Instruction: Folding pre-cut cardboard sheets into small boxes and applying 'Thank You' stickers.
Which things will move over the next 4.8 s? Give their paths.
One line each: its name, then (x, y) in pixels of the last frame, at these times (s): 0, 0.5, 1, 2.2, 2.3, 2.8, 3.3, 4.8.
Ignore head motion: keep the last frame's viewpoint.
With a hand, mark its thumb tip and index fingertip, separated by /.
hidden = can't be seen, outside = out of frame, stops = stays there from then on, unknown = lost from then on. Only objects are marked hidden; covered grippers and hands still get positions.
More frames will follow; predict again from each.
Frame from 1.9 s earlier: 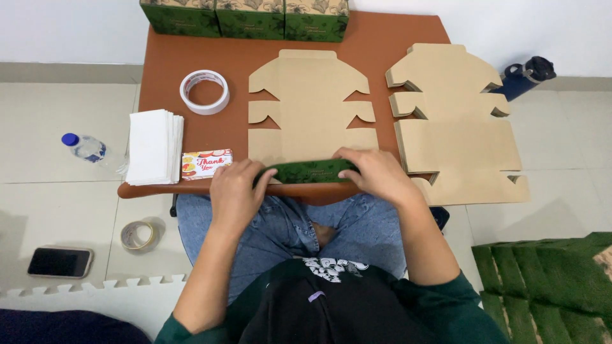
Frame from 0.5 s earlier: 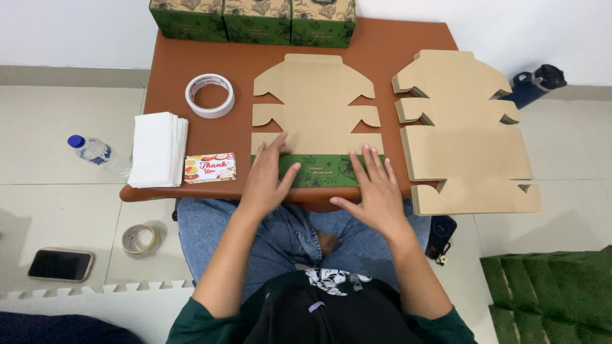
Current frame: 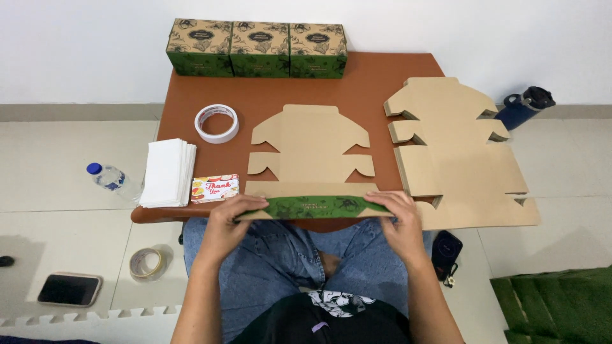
green and brown cardboard box blank: (311, 168) (310, 142) (308, 141) (314, 135) (313, 133) (316, 127) (321, 88) (320, 130)
left hand: (260, 213)/(269, 206) (264, 148)/(250, 130) (276, 150)/(276, 129) (289, 137)/(274, 118) (291, 129)/(271, 110) (270, 111)/(261, 88) (258, 68)/(259, 55) (329, 127)/(319, 104)
right hand: (377, 208)/(364, 199) (359, 149)/(368, 140) (329, 151)/(338, 131) (350, 134)/(363, 117) (348, 131)/(360, 114) (359, 118)/(366, 97) (380, 65)/(382, 54) (356, 107)/(350, 97)

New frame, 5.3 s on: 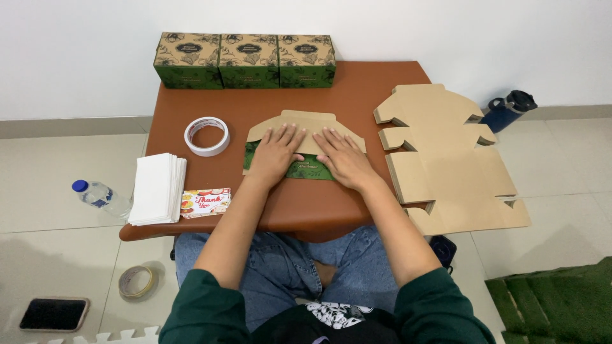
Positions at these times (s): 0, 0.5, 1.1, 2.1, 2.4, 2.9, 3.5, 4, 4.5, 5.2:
left hand: (303, 159)/(304, 129) (304, 150)/(302, 131) (297, 130)/(288, 103) (288, 121)/(282, 95) (296, 126)/(296, 103) (302, 129)/(301, 112) (299, 128)/(297, 112) (274, 130)/(255, 101) (304, 149)/(288, 126) (302, 119)/(292, 104)
right hand: (318, 155)/(314, 135) (310, 146)/(310, 127) (315, 124)/(316, 103) (293, 129)/(292, 110) (326, 131)/(340, 114) (332, 138)/(349, 106) (312, 130)/(320, 115) (312, 120)/(319, 102) (311, 122)/(317, 105) (310, 131)/(322, 115)

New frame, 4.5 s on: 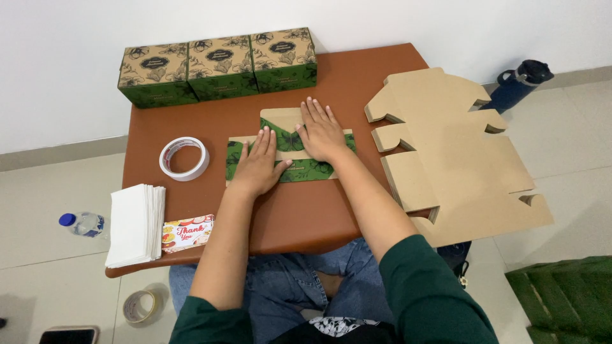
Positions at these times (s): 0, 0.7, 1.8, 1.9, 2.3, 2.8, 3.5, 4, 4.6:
green and brown cardboard box blank: (291, 148) (292, 148) (269, 164) (266, 168) (258, 172) (260, 171) (260, 177) stops
left hand: (291, 159)/(273, 133) (288, 122)/(276, 105) (184, 172)/(179, 172) (177, 188)/(173, 188) (168, 195)/(163, 193) (264, 203)/(271, 186) (337, 207)/(336, 175) (336, 208)/(336, 179) (317, 192)/(312, 156)
right hand: (297, 126)/(303, 105) (296, 137)/(309, 117) (319, 161)/(318, 154) (306, 165)/(313, 149) (328, 158)/(329, 145) (348, 192)/(345, 175) (362, 201)/(360, 193) (355, 183)/(348, 175) (339, 211)/(321, 195)

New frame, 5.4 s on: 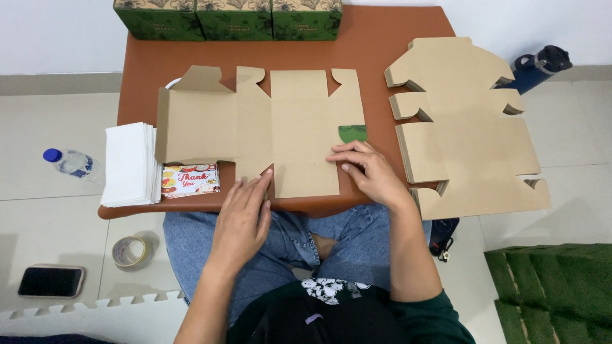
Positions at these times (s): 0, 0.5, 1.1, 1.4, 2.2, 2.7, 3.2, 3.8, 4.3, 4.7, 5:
green and brown cardboard box blank: (263, 129) (263, 125) (263, 123) (260, 118) (286, 108) (284, 109) (285, 107) (287, 104) (295, 101) (295, 111) (302, 121)
left hand: (267, 202)/(271, 170) (263, 200)/(268, 160) (290, 183)/(291, 159) (283, 178)/(290, 158) (277, 189)/(270, 157) (279, 192)/(262, 150) (289, 179)/(283, 147) (290, 170)/(287, 144) (217, 137)/(211, 137) (210, 96)/(205, 94) (225, 72)/(222, 67)
right hand: (343, 168)/(329, 161) (342, 174)/(330, 162) (337, 165)/(328, 152) (322, 181)/(311, 156) (320, 149)/(314, 136) (301, 150)/(301, 147) (304, 159)/(294, 143) (310, 159)/(297, 136) (398, 140)/(409, 109) (374, 172)/(374, 148) (334, 207)/(340, 168)

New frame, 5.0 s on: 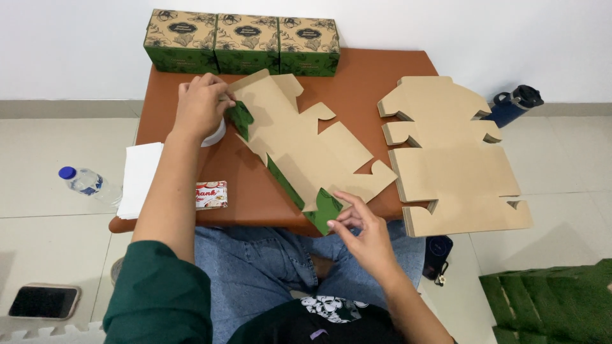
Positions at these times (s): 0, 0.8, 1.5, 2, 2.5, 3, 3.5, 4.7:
green and brown cardboard box blank: (301, 148) (295, 147) (284, 147) (285, 147) (284, 148) stops
left hand: (231, 105)/(229, 101) (331, 204)/(303, 163) (325, 204)/(318, 170) (326, 206)/(315, 171) (326, 206)/(309, 167) (327, 208)/(308, 174) stops
right hand: (331, 226)/(336, 190) (352, 219)/(380, 190) (331, 214)/(330, 191) (338, 194)/(350, 177) (334, 197)/(343, 168) (332, 190)/(325, 176) (313, 160)/(305, 143) (296, 143)/(292, 124)

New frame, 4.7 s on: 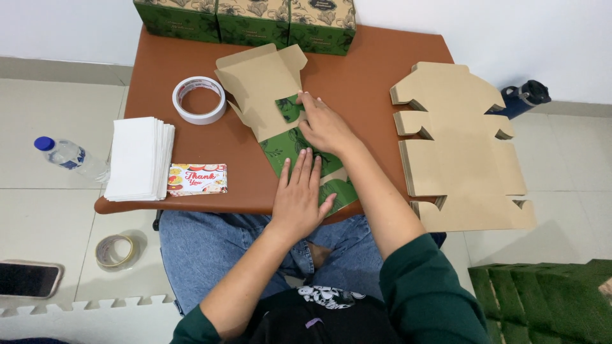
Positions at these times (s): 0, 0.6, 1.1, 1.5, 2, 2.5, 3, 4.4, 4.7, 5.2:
green and brown cardboard box blank: (288, 129) (291, 128) (302, 127) (301, 116) (303, 111) (300, 111) (294, 105) (286, 130) (286, 131) (301, 129)
left hand: (335, 194)/(318, 159) (298, 161)/(312, 134) (297, 151)/(295, 147) (311, 148)/(308, 149) (310, 147)/(310, 149) (310, 153)/(309, 154) (313, 169)/(313, 157) (317, 177)/(316, 124) (317, 176)/(301, 122) (323, 172)/(313, 125)
right hand: (305, 124)/(301, 103) (412, 207)/(408, 183) (323, 208)/(330, 211) (337, 192)/(337, 190) (337, 176)/(335, 174) (324, 171)/(323, 171) (357, 133)/(361, 126) (355, 190)/(345, 186) (345, 188)/(333, 186) (348, 183)/(335, 183)

